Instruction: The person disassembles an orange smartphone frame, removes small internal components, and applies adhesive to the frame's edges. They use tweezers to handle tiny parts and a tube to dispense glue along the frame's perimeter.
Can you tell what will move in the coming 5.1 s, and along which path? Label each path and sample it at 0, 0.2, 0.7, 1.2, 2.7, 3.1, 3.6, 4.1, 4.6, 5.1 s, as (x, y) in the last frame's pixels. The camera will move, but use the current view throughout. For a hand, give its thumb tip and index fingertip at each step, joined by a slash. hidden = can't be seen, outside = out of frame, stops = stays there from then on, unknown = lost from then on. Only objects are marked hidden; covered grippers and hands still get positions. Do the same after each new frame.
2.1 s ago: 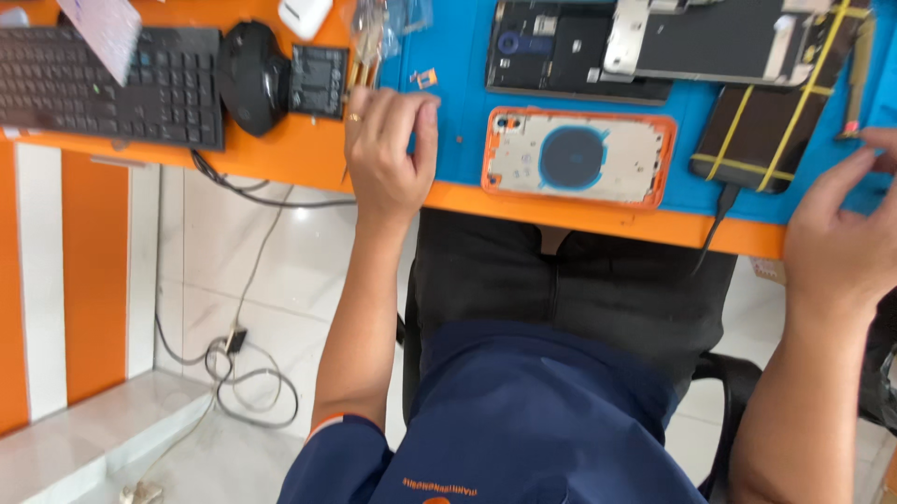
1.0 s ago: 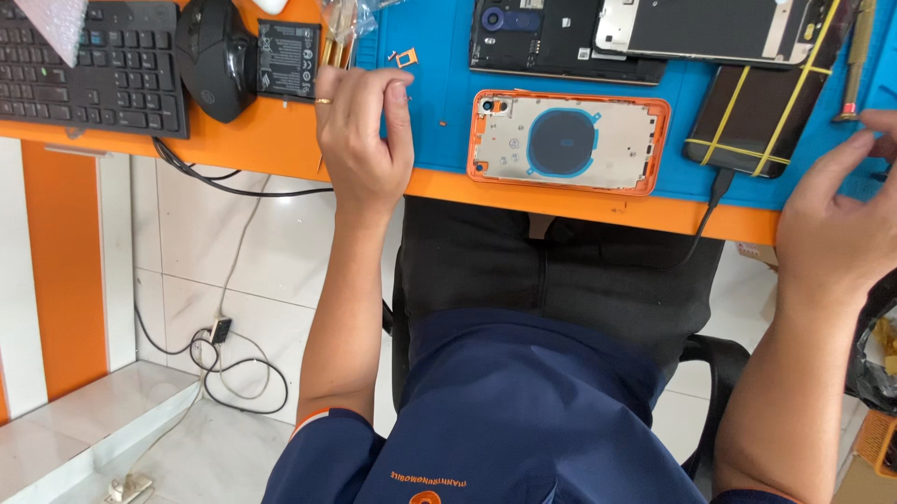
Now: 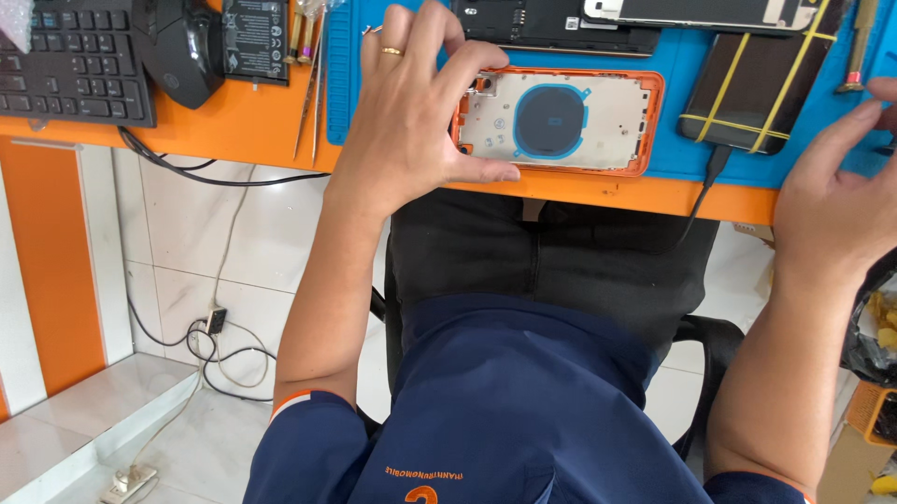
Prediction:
orange smartphone frame: (556, 120) (557, 121) (562, 116) (544, 116) (557, 157) (555, 154) (553, 158) (557, 161) (556, 156) (559, 151)
metal tweezers: (311, 95) (311, 95) (311, 95) (311, 95) (432, 128) (437, 137) (397, 130) (420, 135) (436, 146) (439, 150)
left hand: (527, 183)/(496, 70) (523, 195)/(491, 72) (514, 174)/(496, 65) (518, 142)/(502, 74) (460, 137)/(451, 128) (470, 141)/(463, 132) (430, 132)/(412, 126) (455, 138)/(445, 124) (467, 145)/(466, 134) (474, 145)/(473, 132)
right hand: (868, 109)/(868, 88) (861, 108)/(866, 91) (783, 122)/(787, 102) (567, 129)/(547, 57) (555, 98)/(581, 122) (556, 96)/(580, 123) (556, 100)/(578, 123) (566, 105)/(571, 118) stops

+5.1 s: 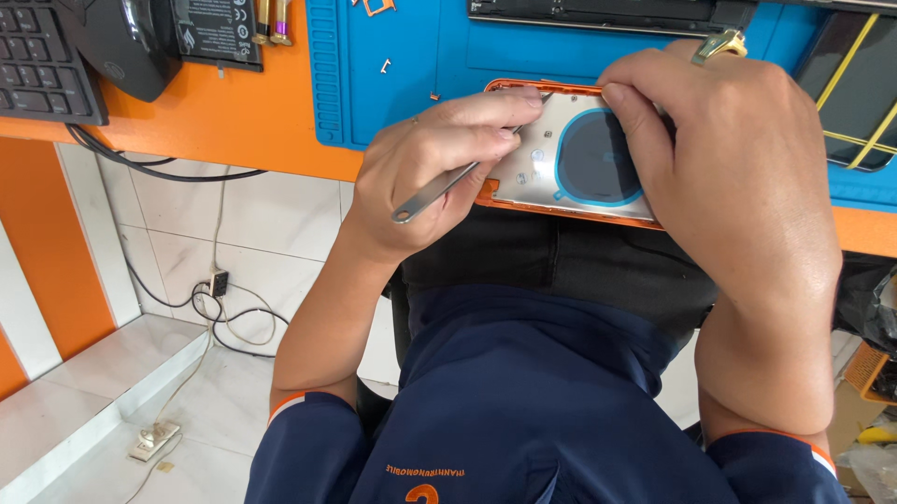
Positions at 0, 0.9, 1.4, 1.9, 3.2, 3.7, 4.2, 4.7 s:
orange smartphone frame: (603, 154) (613, 190) (658, 234) (659, 239) (676, 225) (650, 174) (624, 141) (616, 132)
metal tweezers: (460, 172) (354, 139) (360, 287) (370, 320) (446, 90) (383, 104) (378, 91) (346, 96)
small silver metal strip: hidden (547, 89) (547, 89) (547, 89) (547, 88) (485, 74) (475, 55) (475, 53)
left hand: (504, 165)/(504, 153) (405, 151)/(363, 128) (415, 294)/(373, 281) (429, 319)/(390, 320) (490, 101)/(478, 88) (428, 107)/(410, 101) (419, 91)/(405, 82) (394, 96)/(375, 80)
right hand: (622, 91)/(615, 111) (631, 144)/(629, 128) (685, 246)/(696, 207) (645, 241)/(696, 219) (696, 246)/(709, 206) (664, 191)/(677, 125) (647, 70)/(647, 75) (636, 56)/(641, 63)

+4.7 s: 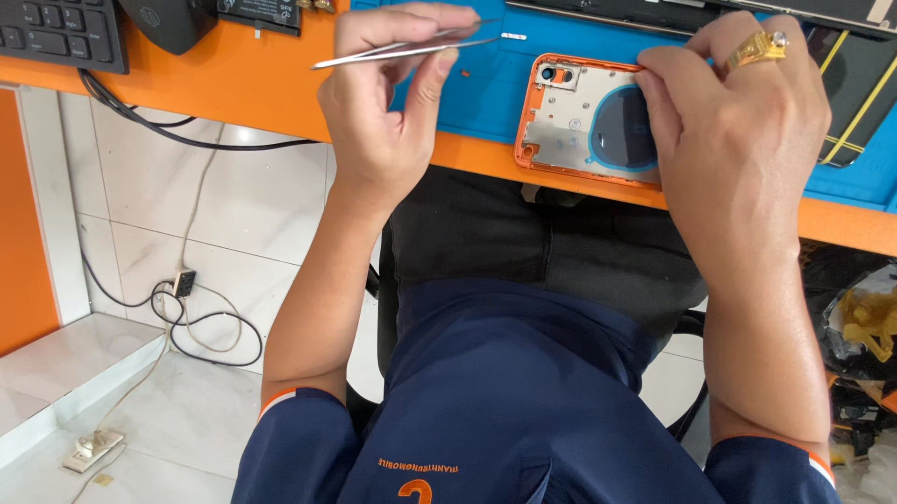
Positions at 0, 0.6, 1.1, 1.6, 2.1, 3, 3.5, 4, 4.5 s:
orange smartphone frame: (628, 123) (613, 116) (611, 120) (627, 102) (611, 117) (638, 94) (630, 111) (632, 109) (628, 117)
metal tweezers: (405, 50) (380, 58) (369, 55) (279, 58) (361, 76) (360, 75) (441, 166) (444, 163) (438, 155)
tiny orange button piece: (465, 73) (465, 73) (465, 73) (465, 73) (465, 73) (466, 73) (532, 125) stops
left hand: (445, 58)/(431, 40) (425, 66)/(393, 43) (422, 66)/(398, 39) (380, 49)/(340, 27) (403, 85)/(382, 73) (399, 85)/(377, 80) (469, 165)/(472, 164) (471, 163)/(472, 161) (466, 159)/(468, 153)
right hand: (651, 55)/(654, 62) (636, 53)/(653, 80) (556, 182)/(598, 99) (595, 154)/(633, 90) (554, 172)/(605, 107) (553, 147)/(620, 85) (568, 161)/(600, 114) (578, 170)/(601, 123) (574, 167)/(600, 133)

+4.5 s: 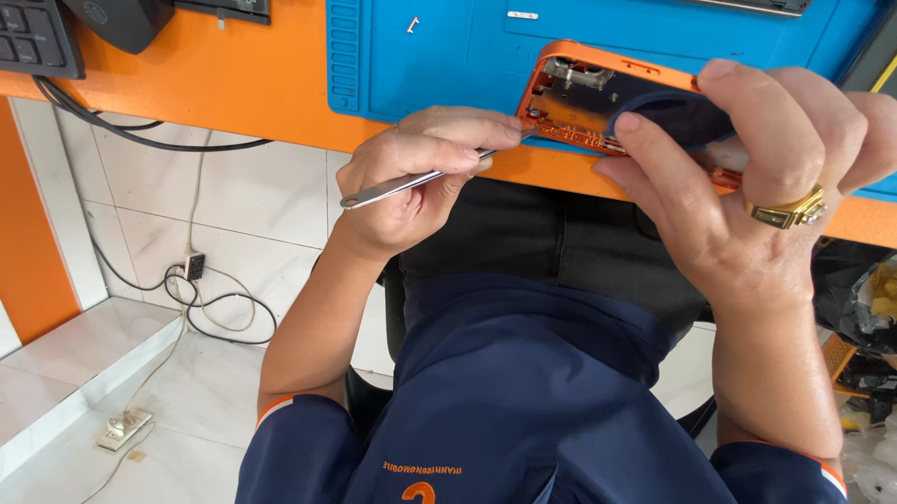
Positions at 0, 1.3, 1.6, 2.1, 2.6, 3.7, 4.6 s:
orange smartphone frame: (659, 118) (793, 72) (761, 99) (748, 248) (724, 238) (715, 224) (713, 216)
metal tweezers: (435, 174) (414, 164) (403, 285) (400, 333) (411, 315) (418, 292) (412, 288)
left hand: (467, 176)/(469, 171) (516, 194)/(462, 166) (467, 276)/(451, 284) (460, 315)/(437, 341) (474, 291)/(450, 316) (480, 262)/(473, 275) (472, 256)/(467, 273)
right hand: (592, 174)/(624, 136) (732, 123)/(811, 87) (762, 119)/(786, 70) (677, 251)/(684, 247) (681, 203)/(795, 227) (649, 203)/(717, 202) (650, 187)/(762, 190)

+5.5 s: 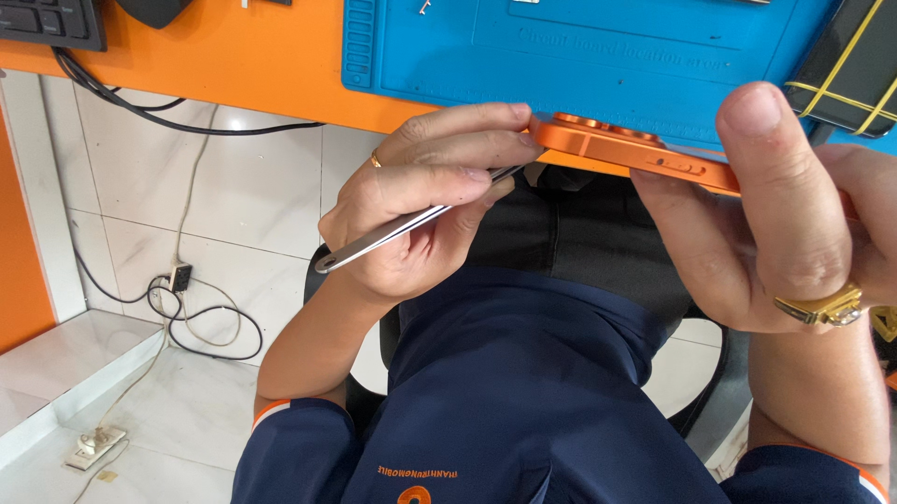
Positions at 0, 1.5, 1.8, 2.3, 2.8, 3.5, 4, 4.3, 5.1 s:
orange smartphone frame: (701, 167) (694, 157) (694, 157) (693, 155) (692, 156) (696, 153) (699, 131) (690, 107) (667, 120)
metal tweezers: (428, 214) (423, 198) (425, 190) (425, 191) (421, 183) (423, 186) (434, 176) (428, 167) (394, 84)
left hand: (494, 194)/(482, 194) (487, 181)/(468, 183) (489, 177)/(467, 172) (490, 175)/(468, 175) (481, 172)/(457, 169) (486, 174)/(463, 168) (487, 170)/(459, 167) (472, 164)/(449, 159) (441, 86)/(416, 80)
right hand: (653, 158)/(757, 127) (646, 155)/(740, 120) (640, 152)/(733, 122) (641, 155)/(741, 117) (642, 157)/(741, 117) (649, 144)/(747, 112) (635, 141)/(655, 115) (623, 121)/(644, 99) (640, 199)/(649, 87)

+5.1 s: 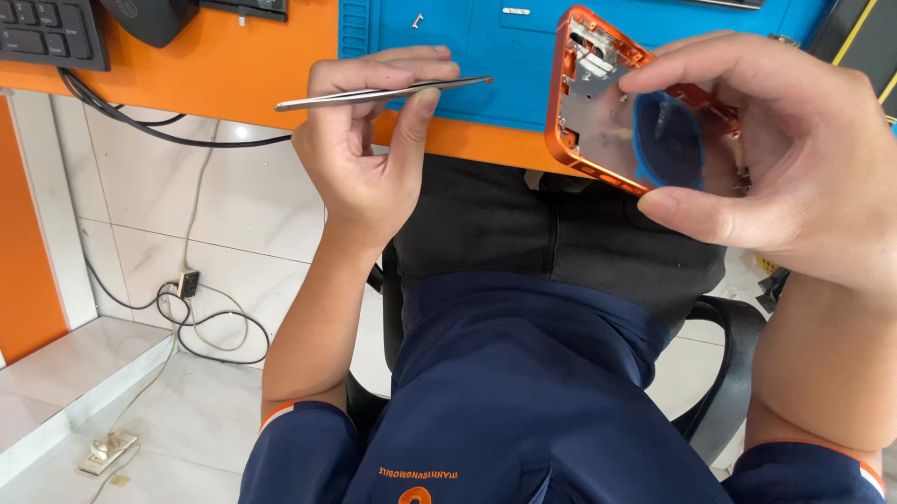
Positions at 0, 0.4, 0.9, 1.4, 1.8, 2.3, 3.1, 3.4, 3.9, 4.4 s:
orange smartphone frame: (659, 123) (654, 120) (655, 123) (684, 104) (678, 212) (683, 222) (641, 110) (604, 93) (629, 88) (629, 88)
metal tweezers: (384, 94) (388, 92) (388, 92) (386, 92) (388, 97) (390, 94) (366, 80) (347, 82) outside outside
tiny orange button piece: (491, 80) (494, 75) (493, 75) (491, 71) (492, 73) (495, 71) (498, 56) stops
left hand: (431, 95)/(405, 90) (435, 94)/(411, 88) (433, 91)/(409, 90) (427, 95)/(402, 90) (429, 100)/(402, 90) (432, 100)/(404, 91) (410, 86)/(382, 72) (388, 95)/(355, 75) outside outside
right hand: (633, 202)/(639, 90) (610, 194)/(643, 85) (598, 206)/(650, 89) (611, 161)/(700, 65) (633, 250)/(696, 215) (639, 252)/(703, 210) (596, 158)/(605, 82) (581, 158)/(585, 84) outside outside

